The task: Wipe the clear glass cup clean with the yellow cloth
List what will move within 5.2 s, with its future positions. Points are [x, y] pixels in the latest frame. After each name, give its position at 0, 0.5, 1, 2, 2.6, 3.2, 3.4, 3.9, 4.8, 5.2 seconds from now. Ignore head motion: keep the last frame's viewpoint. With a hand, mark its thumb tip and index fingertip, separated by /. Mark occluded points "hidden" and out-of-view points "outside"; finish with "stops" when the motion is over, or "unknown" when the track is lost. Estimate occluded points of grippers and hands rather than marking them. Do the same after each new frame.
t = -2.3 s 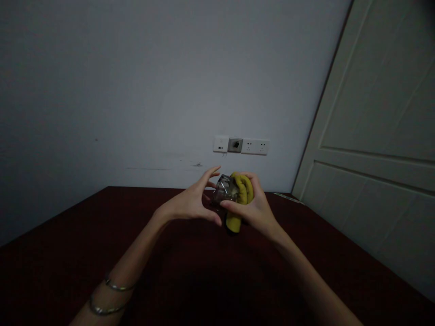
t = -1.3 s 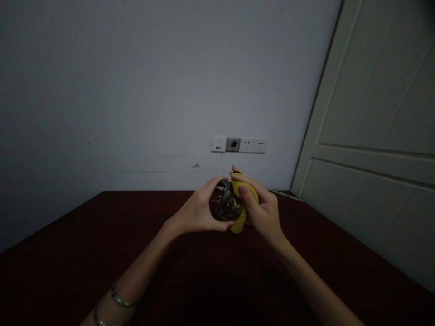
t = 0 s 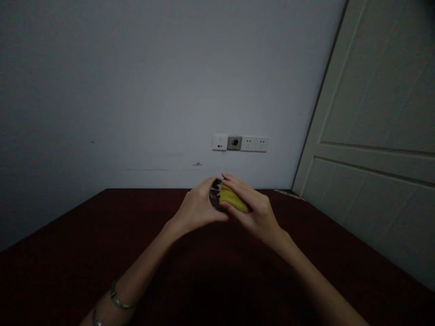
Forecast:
clear glass cup: [217, 195] [222, 196] [222, 195] [224, 191] [223, 192] [225, 200] [218, 196] [218, 196] [224, 198] [223, 200]
yellow cloth: [234, 198] [241, 195] [241, 196] [242, 198] [243, 198] [243, 199] [236, 198] [236, 200] [241, 199] [242, 195]
left hand: [229, 214]/[225, 181] [236, 219]/[230, 185] [236, 217]/[228, 183] [234, 206]/[233, 188] [234, 219]/[226, 175] [228, 218]/[232, 179] [225, 213]/[229, 176] [224, 213]/[228, 176] [228, 215]/[226, 179] [229, 219]/[229, 178]
right hand: [225, 204]/[222, 180] [232, 198]/[230, 176] [234, 194]/[232, 174] [219, 220]/[235, 171] [228, 204]/[235, 168] [239, 188]/[231, 173] [230, 203]/[224, 184] [226, 204]/[225, 181] [233, 189]/[230, 174] [232, 194]/[230, 175]

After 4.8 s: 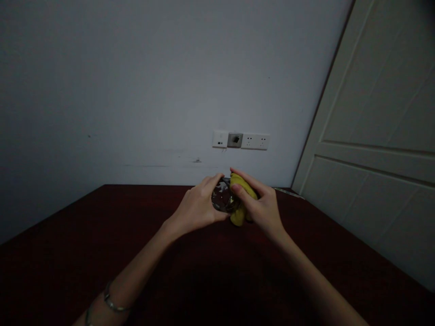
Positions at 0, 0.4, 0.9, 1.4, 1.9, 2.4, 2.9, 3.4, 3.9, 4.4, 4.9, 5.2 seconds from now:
clear glass cup: [224, 196] [223, 197] [226, 196] [222, 188] [217, 189] [217, 191] [227, 194] [225, 192] [225, 190] [226, 191] [223, 192] [221, 192]
left hand: [227, 212]/[226, 176] [229, 216]/[229, 175] [233, 221]/[229, 177] [235, 209]/[229, 178] [234, 209]/[229, 179] [231, 211]/[228, 179] [234, 217]/[233, 184] [229, 208]/[236, 188] [231, 218]/[227, 172] [232, 215]/[227, 171] [232, 215]/[229, 173] [232, 212]/[228, 175]
right hand: [233, 187]/[231, 171] [232, 192]/[231, 172] [237, 192]/[235, 171] [232, 199]/[230, 176] [227, 207]/[223, 186] [227, 202]/[223, 182] [243, 191]/[236, 168] [222, 218]/[240, 162] [226, 197]/[234, 165] [242, 188]/[238, 169] [237, 191]/[233, 175] [233, 191]/[231, 177]

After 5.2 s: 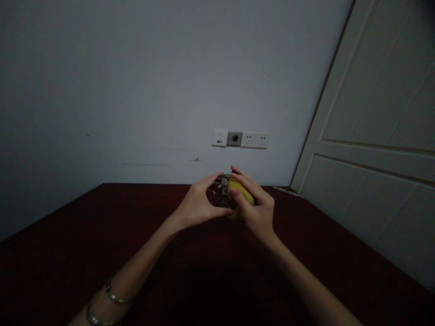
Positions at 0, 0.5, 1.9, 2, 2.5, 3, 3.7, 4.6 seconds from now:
left hand: [231, 211]/[227, 173] [223, 205]/[229, 177] [233, 219]/[229, 182] [234, 215]/[228, 183] [233, 209]/[221, 180] [236, 216]/[227, 186] [230, 210]/[223, 185] [227, 200]/[229, 184]
right hand: [232, 189]/[230, 175] [230, 191]/[229, 175] [235, 182]/[233, 170] [232, 187]/[230, 173] [230, 191]/[227, 177] [237, 185]/[233, 171] [229, 200]/[228, 184] [216, 212]/[233, 173]

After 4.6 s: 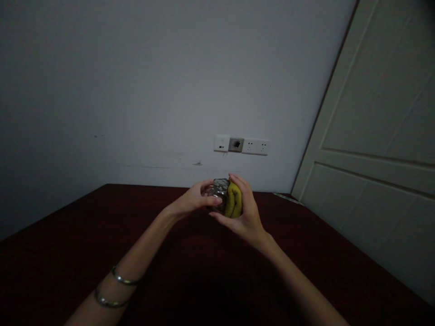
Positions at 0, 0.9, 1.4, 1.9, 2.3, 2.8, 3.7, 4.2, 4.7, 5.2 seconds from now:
yellow cloth: [234, 200] [239, 203] [239, 199] [234, 199] [230, 199] [225, 200] [235, 195] [242, 197] [240, 198] [243, 200]
left hand: [223, 204]/[226, 188] [225, 226]/[228, 178] [226, 218]/[233, 178] [225, 212]/[230, 175] [226, 209]/[230, 175] [223, 206]/[228, 175] [229, 215]/[229, 182] [232, 221]/[232, 186] [231, 221]/[232, 185] [233, 222]/[235, 183]
right hand: [212, 215]/[230, 178] [221, 206]/[232, 171] [230, 201]/[228, 182] [226, 202]/[227, 178] [222, 203]/[225, 179] [219, 206]/[221, 182] [226, 197]/[224, 178] [235, 190]/[233, 173] [231, 196]/[230, 177] [248, 180]/[234, 171]

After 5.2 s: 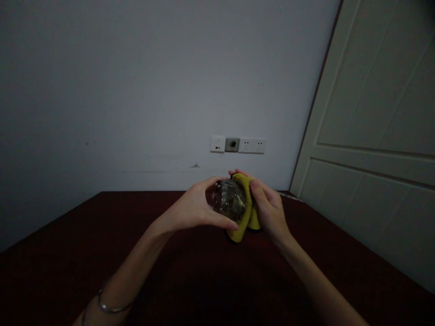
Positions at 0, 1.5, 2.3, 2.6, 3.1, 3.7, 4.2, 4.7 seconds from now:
clear glass cup: [228, 200] [223, 196] [228, 199] [217, 192] [217, 191] [225, 194] [229, 197] [225, 191]
yellow cloth: [247, 203] [238, 196] [246, 196] [229, 202] [230, 202] [246, 196] stops
left hand: [239, 229]/[237, 185] [234, 219]/[232, 176] [233, 218]/[235, 175] [231, 209]/[229, 175] [230, 208]/[227, 175] [240, 216]/[229, 178] [238, 218]/[232, 177] [238, 204]/[235, 185]
right hand: [251, 181]/[236, 172] [232, 205]/[236, 174] [238, 188]/[236, 168] [224, 205]/[223, 182] [223, 202]/[221, 182] [238, 190]/[235, 174] [242, 184]/[236, 172] [226, 223]/[240, 168]

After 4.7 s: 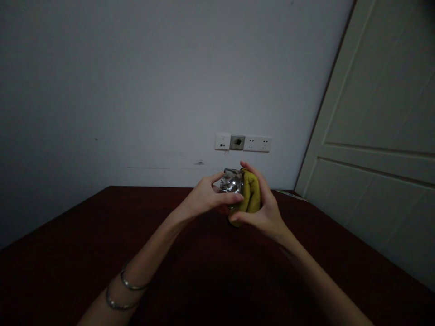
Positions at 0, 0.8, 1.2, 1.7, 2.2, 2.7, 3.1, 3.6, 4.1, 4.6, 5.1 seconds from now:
clear glass cup: [230, 187] [230, 186] [228, 187] [228, 194] [228, 188] [224, 183] [216, 181] [218, 183] [228, 188] stops
yellow cloth: [250, 193] [246, 199] [244, 199] [246, 195] [244, 192] [242, 183] [230, 191] [233, 188] [248, 187] stops
left hand: [244, 199]/[240, 181] [242, 214]/[235, 174] [239, 211]/[230, 170] [230, 211]/[237, 174] [228, 202]/[235, 169] [231, 200]/[231, 163] [227, 197]/[227, 167] [225, 199]/[225, 164] [238, 209]/[233, 171] [238, 211]/[234, 176] [238, 210]/[237, 176]
right hand: [232, 216]/[246, 164] [232, 199]/[240, 168] [252, 186]/[244, 167] [241, 189]/[240, 173] [238, 179]/[236, 166] [233, 174]/[230, 161] [223, 193]/[218, 176] [226, 190]/[222, 171] [240, 178]/[236, 164] [242, 174]/[235, 164] [245, 171]/[236, 164]

